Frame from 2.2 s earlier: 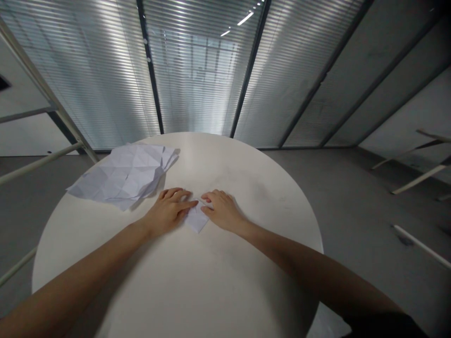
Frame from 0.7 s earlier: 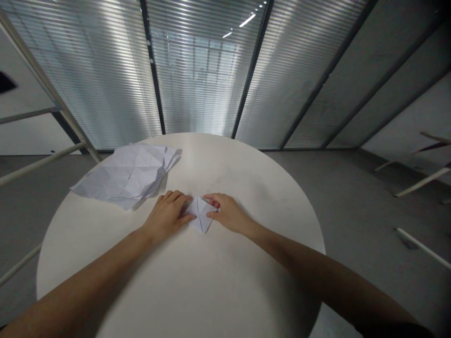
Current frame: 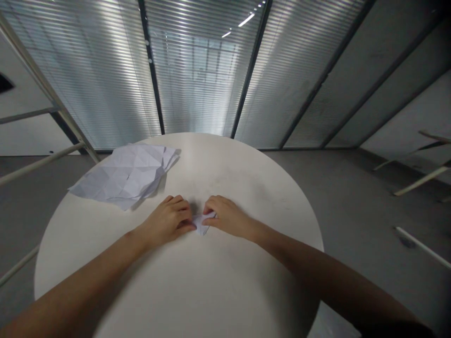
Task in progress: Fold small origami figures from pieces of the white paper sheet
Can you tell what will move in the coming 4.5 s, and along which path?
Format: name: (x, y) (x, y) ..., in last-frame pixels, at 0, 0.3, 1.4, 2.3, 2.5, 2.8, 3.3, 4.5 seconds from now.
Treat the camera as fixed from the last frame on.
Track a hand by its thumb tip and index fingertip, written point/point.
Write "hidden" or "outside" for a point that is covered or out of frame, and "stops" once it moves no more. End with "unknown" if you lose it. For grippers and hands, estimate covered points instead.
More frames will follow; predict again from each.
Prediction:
small white origami boat: (202, 223) (201, 223) (196, 203) (195, 212) (196, 212) (195, 213) (198, 212) (194, 207)
left hand: (195, 227)/(190, 223) (194, 224)/(188, 219) (200, 218)/(194, 206) (187, 216)/(190, 216) (190, 214)/(188, 216) (191, 207)/(185, 210) (193, 209)/(195, 203) (193, 217)/(193, 222)
right hand: (204, 222)/(204, 215) (206, 231)/(204, 219) (194, 206)/(201, 202) (204, 216)/(203, 216) (200, 214)/(206, 215) (200, 206)/(206, 208) (203, 209)/(198, 202) (203, 211)/(196, 213)

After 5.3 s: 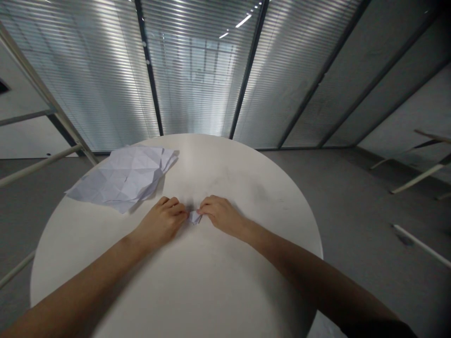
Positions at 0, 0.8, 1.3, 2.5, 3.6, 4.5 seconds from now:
small white origami boat: (194, 216) (194, 212) (192, 210) (196, 197) (238, 172) (247, 176)
left hand: (184, 219)/(187, 222) (186, 213)/(188, 215) (187, 214)/(188, 211) (172, 194)/(173, 199) (157, 187)/(150, 179) (133, 181)/(135, 176)
right hand: (205, 211)/(197, 216) (192, 215)/(194, 214) (194, 212)/(194, 212) (216, 187)/(218, 189) (252, 171)/(253, 173) (249, 173)/(258, 165)

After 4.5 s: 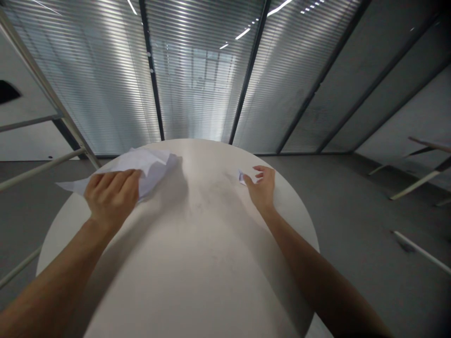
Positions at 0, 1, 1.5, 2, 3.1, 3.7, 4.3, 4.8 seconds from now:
creased white paper sheet: (127, 172) (192, 225) (197, 197) (199, 203) (195, 203) stops
left hand: (139, 182)/(141, 177) (167, 233)/(183, 220) (171, 209)/(171, 197) (198, 220)/(197, 192) (191, 228)/(198, 220) (170, 215)/(175, 212) (178, 213)/(188, 200) (179, 220)/(181, 198)
right hand: (246, 176)/(255, 168) (229, 236)/(214, 222) (225, 203)/(226, 193) (198, 223)/(195, 187) (206, 254)/(211, 212) (214, 214)/(206, 203) (196, 209)/(192, 189) (206, 211)/(201, 194)

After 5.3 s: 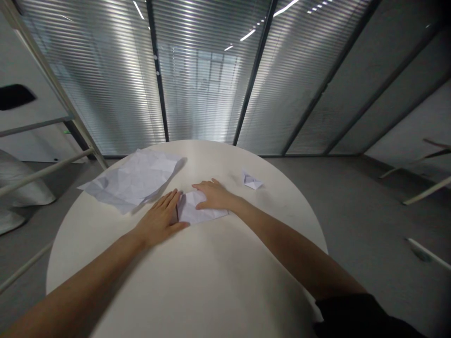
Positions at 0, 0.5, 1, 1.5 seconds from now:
creased white paper sheet: (199, 207) (194, 190) (200, 204) (197, 200)
left hand: (187, 224)/(182, 193) (182, 213)/(185, 196) (191, 229)/(196, 225) (192, 218)/(197, 216)
right hand: (196, 208)/(192, 186) (206, 197)/(204, 200) (217, 233)/(211, 223) (212, 212)/(214, 202)

